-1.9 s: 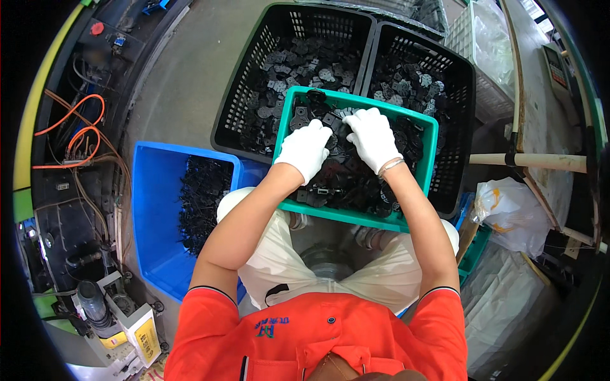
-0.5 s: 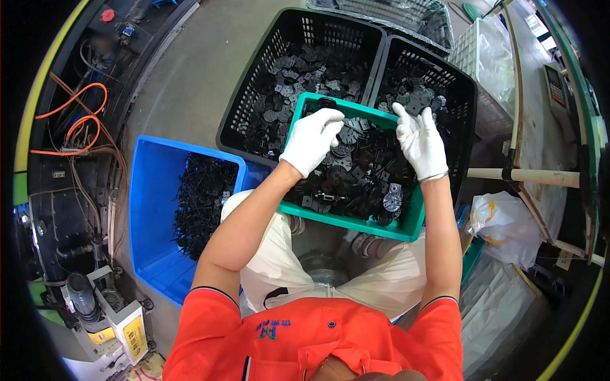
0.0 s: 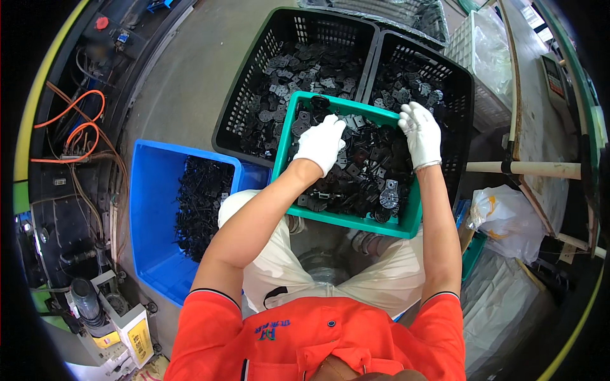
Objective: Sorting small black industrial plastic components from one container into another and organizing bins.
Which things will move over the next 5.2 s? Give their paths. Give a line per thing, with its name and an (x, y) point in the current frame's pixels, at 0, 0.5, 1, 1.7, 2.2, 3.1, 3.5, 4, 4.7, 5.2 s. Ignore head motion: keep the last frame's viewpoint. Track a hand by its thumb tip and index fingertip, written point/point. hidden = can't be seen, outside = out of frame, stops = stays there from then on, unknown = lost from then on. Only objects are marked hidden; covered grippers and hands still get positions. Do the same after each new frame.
black plastic plate: hidden hidden (267, 101) (279, 111) (266, 91) (360, 123) (319, 103) hidden hidden hidden
black plastic plate: hidden hidden hidden hidden (376, 82) (367, 126) (421, 103) hidden hidden hidden
black plastic plate: hidden hidden hidden hidden hidden hidden hidden hidden (360, 126) (428, 102)
left hand: (341, 143)/(340, 127) (347, 133)/(349, 126) (263, 92)/(270, 91) (274, 102)/(279, 105) (264, 90)/(269, 85) (347, 124)/(356, 108) (323, 115)/(327, 110) (329, 150)/(335, 136) (349, 132)/(359, 139) (341, 122)/(343, 116)
right hand: (417, 108)/(413, 103) (383, 113)/(377, 112) (359, 75)/(359, 76) (328, 105)/(330, 107) (379, 85)/(379, 80) (376, 139)/(372, 125) (423, 113)/(412, 111) (383, 135)/(376, 131) (366, 134)/(358, 129) (425, 109)/(416, 109)

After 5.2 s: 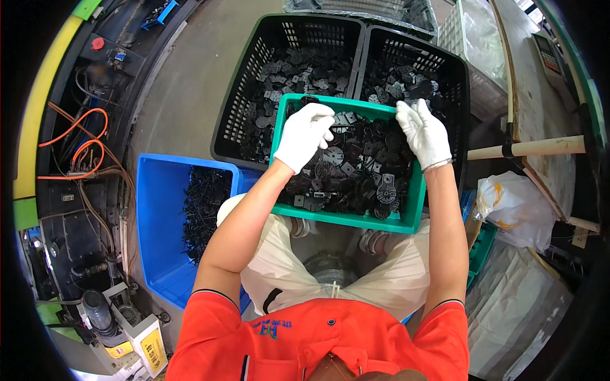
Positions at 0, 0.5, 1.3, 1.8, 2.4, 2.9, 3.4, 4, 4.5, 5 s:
black plastic plate: hidden hidden (368, 123) (359, 76) hidden hidden hidden hidden hidden hidden
black plastic plate: hidden hidden hidden hidden (321, 107) (345, 120) (370, 94) hidden hidden hidden
left hand: (331, 120)/(333, 114) (352, 143)/(349, 136) (345, 137)/(353, 125) (280, 91)/(278, 83) (308, 105)/(311, 100) (329, 120)/(331, 107) (287, 106)/(287, 97) (294, 120)/(300, 104) (292, 115)/(289, 114) (285, 121)/(292, 121)
right hand: (417, 100)/(408, 100) (382, 131)/(375, 128) (371, 130)/(361, 122) (371, 80)/(361, 82) (332, 116)/(331, 109) (353, 120)/(355, 106) (382, 105)/(375, 105) (325, 107)/(322, 104) (346, 129)/(348, 124) (325, 130)/(329, 127)

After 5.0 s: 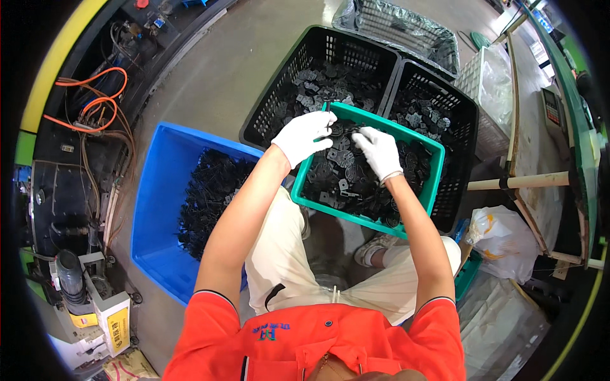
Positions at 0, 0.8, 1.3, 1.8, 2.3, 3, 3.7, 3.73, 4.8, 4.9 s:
black plastic plate: hidden (338, 121) (365, 130) (372, 108) hidden hidden hidden hidden hidden hidden
left hand: (327, 122)/(333, 123) (225, 200)/(220, 189) (296, 126)/(300, 120) (329, 117)/(325, 112) (331, 119)/(332, 116) (352, 120)/(353, 116) (352, 144)/(349, 123) (354, 144)/(351, 123) (349, 120)/(351, 118) (353, 120)/(358, 118)
right hand: (355, 139)/(358, 138) (343, 125)/(341, 120) (372, 133)/(363, 130) (379, 112)/(372, 110) (378, 97)/(371, 97) (382, 128)/(371, 130) (382, 141)/(375, 140) (380, 141)/(373, 140) (389, 134)/(381, 134) (383, 138)/(374, 135)

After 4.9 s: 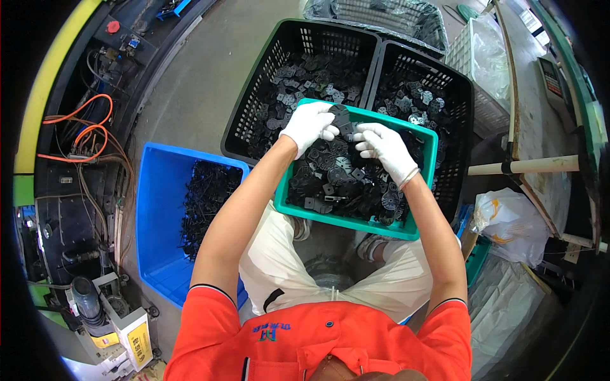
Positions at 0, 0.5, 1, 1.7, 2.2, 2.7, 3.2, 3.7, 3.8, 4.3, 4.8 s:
black plastic plate: (341, 120) (349, 80) hidden hidden hidden hidden hidden hidden hidden hidden hidden
black plastic plate: hidden hidden hidden hidden hidden hidden hidden (333, 136) (341, 132) (367, 121) (395, 110)
left hand: (332, 116)/(339, 113) (328, 106)/(329, 101) (331, 132)/(330, 122) (330, 144)/(341, 134) (330, 146)/(339, 135) (347, 127)/(356, 123) (325, 154)/(329, 138) (327, 148)/(324, 142) (334, 135)/(330, 131) (361, 139)/(357, 123) (349, 137)/(345, 127)
right hand: (367, 132)/(358, 129) (362, 95)/(354, 99) (358, 128)/(360, 128) (367, 92)/(364, 88) (369, 140)/(364, 135) (361, 134)/(356, 131) (428, 109)/(415, 109) (363, 138)/(357, 135) (360, 139)/(354, 135) (367, 133)/(358, 124) (397, 115)/(388, 115)

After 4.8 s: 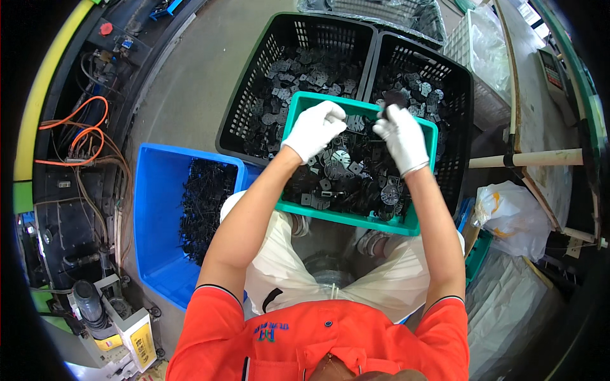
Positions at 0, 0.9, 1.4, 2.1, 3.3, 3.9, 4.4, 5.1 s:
black plastic plate: hidden (354, 127) (344, 97) hidden hidden hidden hidden hidden
left hand: (346, 131)/(342, 121) (342, 127)/(347, 115) (338, 99)/(337, 101) (343, 149)/(338, 143) (340, 129)/(345, 125) (300, 84)/(295, 80) (366, 139)/(368, 120) (231, 121)/(238, 119)
right hand: (396, 107)/(387, 107) (361, 140)/(357, 148) (368, 126)/(365, 127) (366, 136)/(364, 129) (358, 143)/(360, 139) (397, 120)/(394, 117) (381, 133)/(383, 135) (376, 166)/(381, 154)

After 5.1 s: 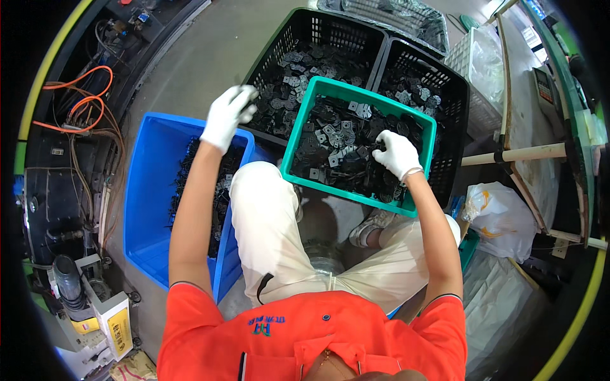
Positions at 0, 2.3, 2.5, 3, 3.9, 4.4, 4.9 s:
black plastic plate: hidden (372, 127) (375, 122) (375, 112) (371, 105) (364, 98) hidden
left hand: (249, 92)/(255, 92) (370, 126)/(372, 114) (371, 116)/(376, 108) (371, 120)/(374, 100) (365, 108)/(370, 97) (364, 103)/(365, 104) (364, 126)/(360, 118)
right hand: (377, 152)/(382, 143) (375, 127)/(377, 113) (383, 118)/(383, 107) (390, 118)/(385, 117) (377, 118)/(375, 122) (383, 113)/(376, 122) (378, 138)/(376, 118)

